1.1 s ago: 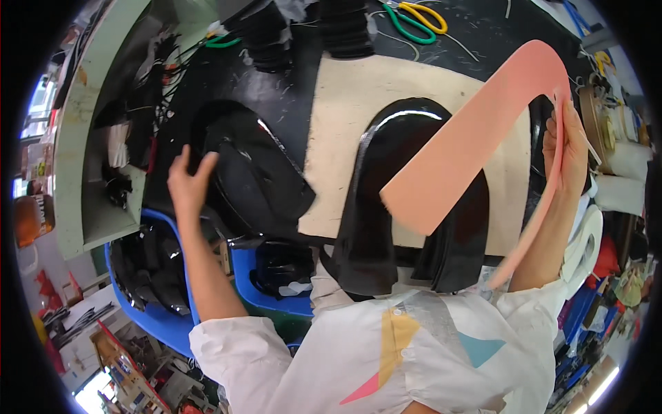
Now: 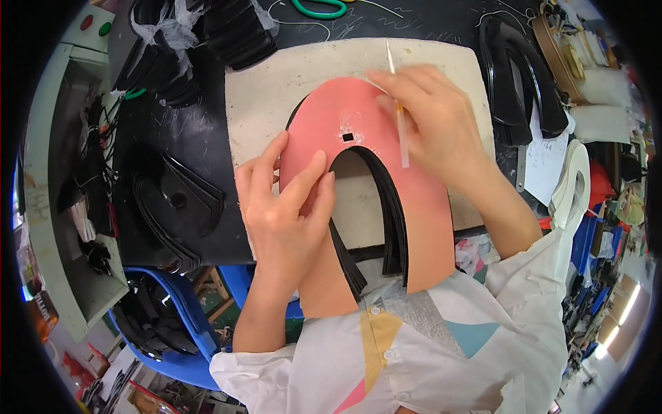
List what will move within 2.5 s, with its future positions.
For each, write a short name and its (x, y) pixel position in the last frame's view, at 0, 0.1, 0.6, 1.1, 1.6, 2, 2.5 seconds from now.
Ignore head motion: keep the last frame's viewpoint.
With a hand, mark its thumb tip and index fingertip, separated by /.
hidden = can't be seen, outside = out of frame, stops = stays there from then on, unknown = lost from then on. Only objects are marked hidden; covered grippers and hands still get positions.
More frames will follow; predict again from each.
pink U-shaped template: (349, 119) (346, 118) (331, 120) (532, 32) (433, 12) (343, 111) (338, 112)
white marking pen with yellow band: (398, 107) (431, 106) (390, 113) (573, 92) (533, 67) (398, 100) (421, 92)
glossy black U-shaped shoe upper: hidden hidden hidden (335, 126) (157, 165) (167, 195) (167, 195)
left hand: (318, 178)/(320, 155) (317, 178)/(320, 155) (324, 177)/(324, 155) (327, 173)/(288, 136) (105, 212)/(101, 198) (284, 179)/(272, 152) (311, 170)/(310, 148)
right hand: (376, 94)/(379, 71) (376, 96)/(377, 84) (347, 129)/(355, 126) (552, 44)/(543, 38) (491, 35)/(478, 30) (361, 103)/(364, 76) (364, 105)/(361, 94)

